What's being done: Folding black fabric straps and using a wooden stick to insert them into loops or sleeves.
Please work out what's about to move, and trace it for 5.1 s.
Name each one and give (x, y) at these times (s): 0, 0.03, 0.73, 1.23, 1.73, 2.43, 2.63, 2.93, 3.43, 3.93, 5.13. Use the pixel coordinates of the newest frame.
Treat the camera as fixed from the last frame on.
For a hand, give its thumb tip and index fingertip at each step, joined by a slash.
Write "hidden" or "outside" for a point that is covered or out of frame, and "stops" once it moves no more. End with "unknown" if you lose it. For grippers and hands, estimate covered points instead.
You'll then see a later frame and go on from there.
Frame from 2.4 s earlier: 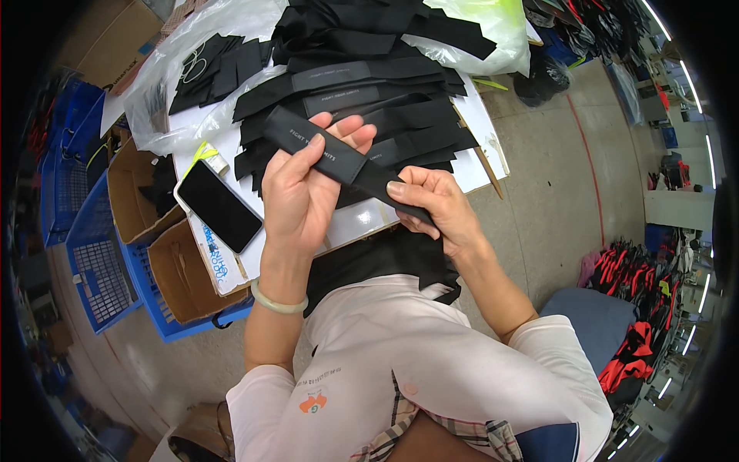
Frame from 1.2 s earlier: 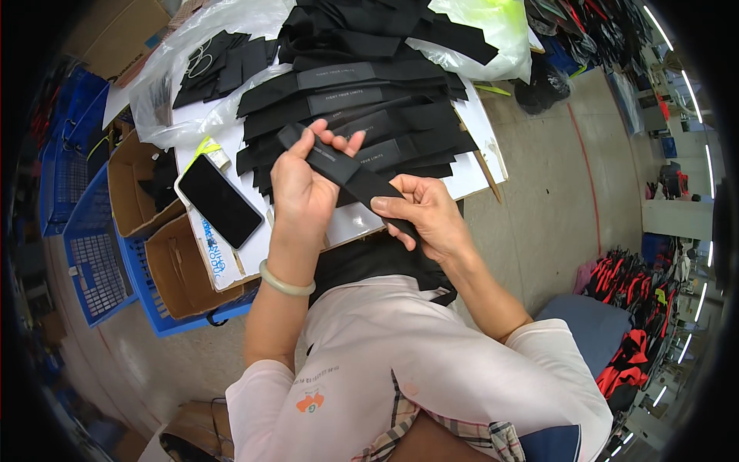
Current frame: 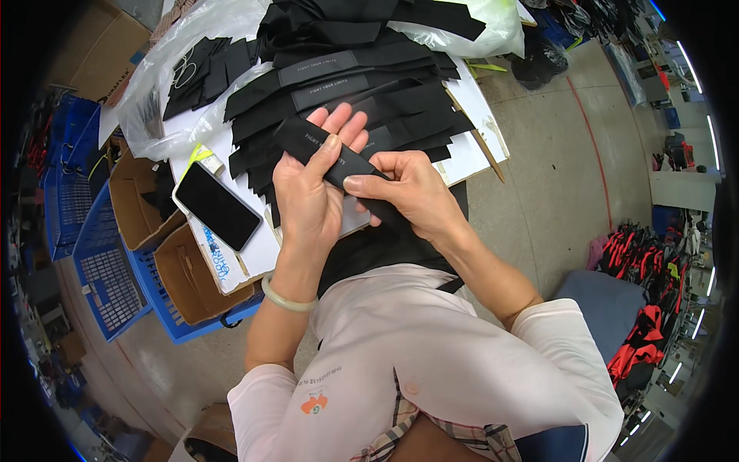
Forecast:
black fabric sleeve with printed text: (321, 151) (321, 152) (305, 157) (301, 160) (296, 161) (287, 163) (305, 164) (293, 155) (245, 157) (303, 150) (329, 172)
long black fabric strap: (381, 206) (381, 206) (368, 192) (377, 188) (364, 194) (354, 217) (354, 206) (354, 204) (430, 187) (368, 139) (388, 162)
left hand: (331, 133)/(325, 114) (331, 135)/(329, 116) (310, 128)/(329, 122) (280, 127)/(301, 138) (286, 131)/(296, 145) (283, 128)/(290, 147) (315, 130)/(324, 148) (287, 120)/(299, 133) (216, 133)/(234, 132) (268, 131)/(307, 118) (289, 121)/(321, 141)
right hand: (351, 183)/(356, 190) (353, 182)/(357, 190) (347, 202)/(355, 191) (364, 193)/(368, 182) (348, 196)/(334, 178) (356, 243)/(330, 197) (355, 203)/(339, 183) (355, 222)/(334, 187) (425, 199)/(406, 151) (325, 168)/(327, 157) (362, 184)/(356, 175)

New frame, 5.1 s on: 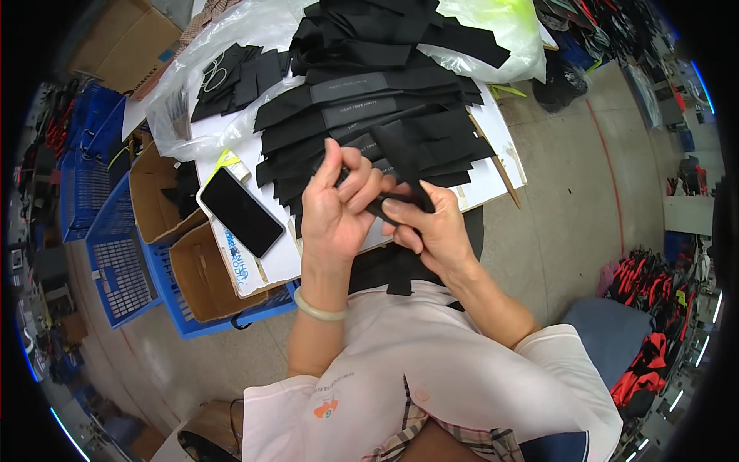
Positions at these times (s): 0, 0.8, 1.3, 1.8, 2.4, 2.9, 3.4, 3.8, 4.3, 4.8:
black fabric sleeve with printed text: (358, 191) (272, 180) (350, 268) (304, 219) (326, 214) (289, 192) (371, 215) (342, 201) (339, 198) (336, 191)
long black fabric strap: (413, 185) (385, 189) (442, 214) (387, 206) (413, 213) (384, 217) (426, 213) (457, 243) (419, 238) (416, 231)
left hand: (322, 138)/(352, 160) (313, 156)/(306, 161) (371, 283)/(362, 278) (335, 214)/(338, 205) (378, 219)/(385, 198) (302, 163)/(313, 161) (387, 182)/(393, 189) (329, 158)/(336, 174) (331, 160)/(334, 170) (321, 152)/(334, 162)
right hand: (388, 205)/(383, 196) (446, 224)/(446, 223) (506, 144)/(513, 149) (468, 201)/(490, 161) (395, 217)/(403, 212) (446, 270)/(453, 262) (403, 205)/(408, 194) (420, 230)/(425, 225) (409, 229)/(408, 221) (388, 221)/(382, 216)

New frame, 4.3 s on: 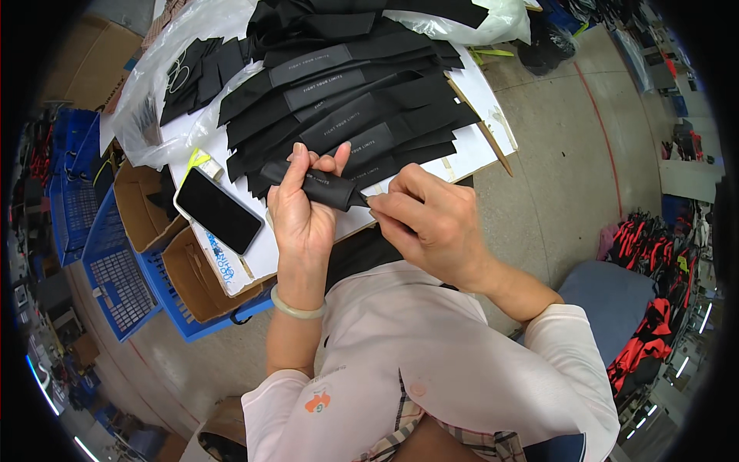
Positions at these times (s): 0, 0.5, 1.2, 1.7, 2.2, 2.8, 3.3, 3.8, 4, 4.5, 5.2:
black fabric sleeve with printed text: (309, 184) (303, 178) (284, 180) (277, 179) (282, 179) (299, 170) (290, 164) (298, 167) (356, 197) (311, 175) (377, 164)
long black fabric strap: (398, 219) (395, 212) (390, 221) (384, 224) (377, 219) (359, 231) (354, 225) (352, 219) (367, 221) (349, 195) (371, 149)
left hand: (297, 145)/(301, 155) (283, 138)/(298, 147) (238, 149)/(262, 154) (221, 151)/(249, 153) (238, 142)/(268, 146) (271, 130)/(295, 142) (296, 121)/(304, 139) (339, 164)/(336, 169) (414, 218)/(403, 206) (333, 151)/(352, 158) (407, 164)/(426, 171)
right hand: (387, 210)/(384, 203) (363, 204)/(357, 199) (358, 198)/(346, 198) (352, 197)/(338, 200) (354, 204)/(354, 193) (350, 223)/(334, 205) (344, 217)/(345, 206) (350, 238)/(337, 211) (355, 255)/(333, 180) (363, 236)/(361, 210) (339, 47)/(354, 68)

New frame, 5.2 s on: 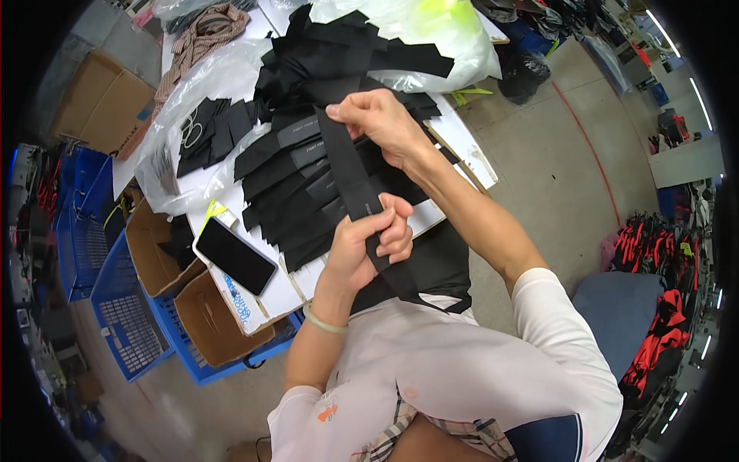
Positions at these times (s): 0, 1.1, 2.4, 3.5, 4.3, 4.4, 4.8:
black fabric sleeve with printed text: (367, 210) (314, 156) stops
long black fabric strap: (361, 199) (316, 157) stops
small black fabric sleeve: hidden hidden hidden (244, 124) (344, 185) (345, 186) (374, 172)
left hand: (391, 207)/(408, 212) (389, 192)/(393, 192) (251, 155)/(250, 154) (255, 141)/(252, 149) (345, 181)/(360, 177) (346, 182)/(361, 179) (352, 191)/(340, 177)
right hand: (329, 115)/(342, 131) (330, 146)/(319, 141) (373, 54)/(380, 50) (300, 147)/(297, 127) (381, 181)/(369, 161) (383, 182)/(370, 164) (419, 171)/(413, 158)

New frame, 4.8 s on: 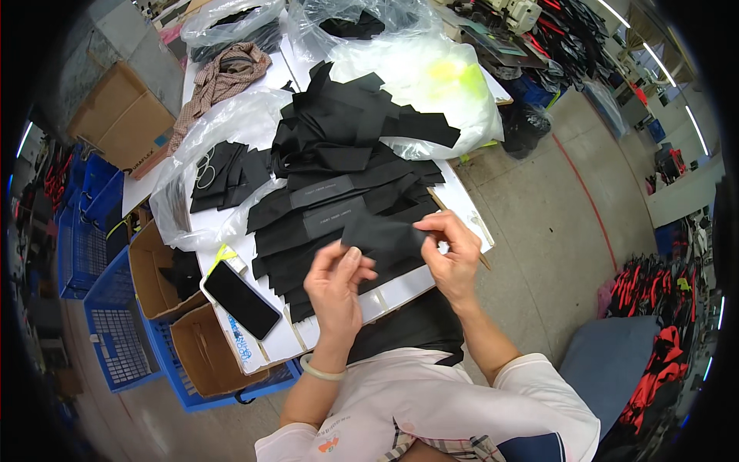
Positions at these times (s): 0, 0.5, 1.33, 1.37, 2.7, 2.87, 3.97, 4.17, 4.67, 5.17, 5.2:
small black fabric sleeve: (383, 239) (407, 253) (395, 235) (395, 237) (374, 268) (369, 259) (378, 253) (355, 237) (376, 253) (371, 249) (371, 249)
left hand: (363, 255)/(352, 240) (399, 264)/(401, 253) (387, 265)/(388, 261) (390, 266)/(390, 262) (352, 243)/(359, 266) (350, 244)/(355, 265) (366, 251)/(372, 240) (339, 243)/(347, 232) (361, 258)/(371, 246) stops
right hand: (424, 240)/(420, 229) (424, 261)/(423, 248) (408, 264)/(406, 254) (409, 262)/(406, 250) (395, 266)/(371, 239) (387, 265)/(368, 233) (385, 257)/(384, 232) (404, 235)/(408, 213) (389, 236)/(394, 222) (391, 240)/(396, 232) (389, 241)/(394, 234)

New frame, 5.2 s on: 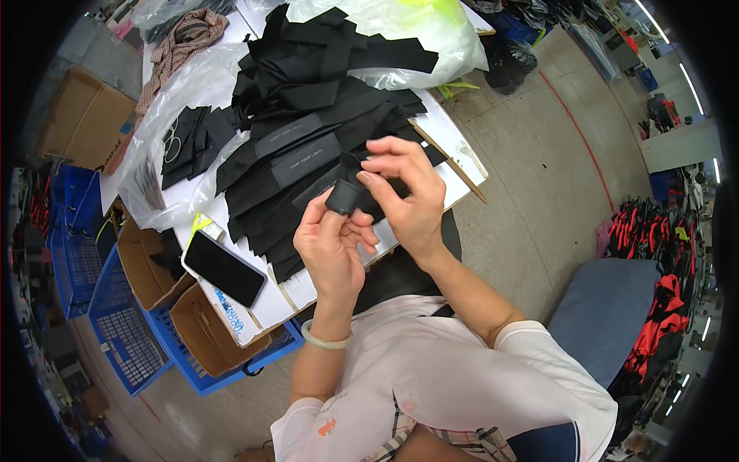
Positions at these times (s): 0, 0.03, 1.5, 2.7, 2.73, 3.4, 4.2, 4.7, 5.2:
small black fabric sleeve: (348, 188) (347, 189) (295, 207) (291, 223) (287, 221) (276, 166) (279, 141) (266, 143) (182, 143)
wooden stick: (450, 163) (450, 163) (450, 163) (450, 163) (450, 163) (450, 163) (457, 193) (334, 174) (270, 143)
left hand: (338, 203)/(345, 186) (339, 203)/(344, 186) (310, 184)/(332, 177) (283, 178)/(293, 175) (281, 178)/(293, 175) (281, 134)/(288, 174) (253, 107)/(282, 135) (295, 119)/(326, 171) (198, 135)/(276, 170)
right hand: (369, 175)/(374, 165) (367, 176)/(371, 168) (315, 224)/(327, 222) (322, 242)/(310, 232) (322, 248)/(307, 235) (307, 203)/(292, 187) (519, 262)/(516, 249) (431, 237)/(426, 216) (396, 218)/(381, 197)

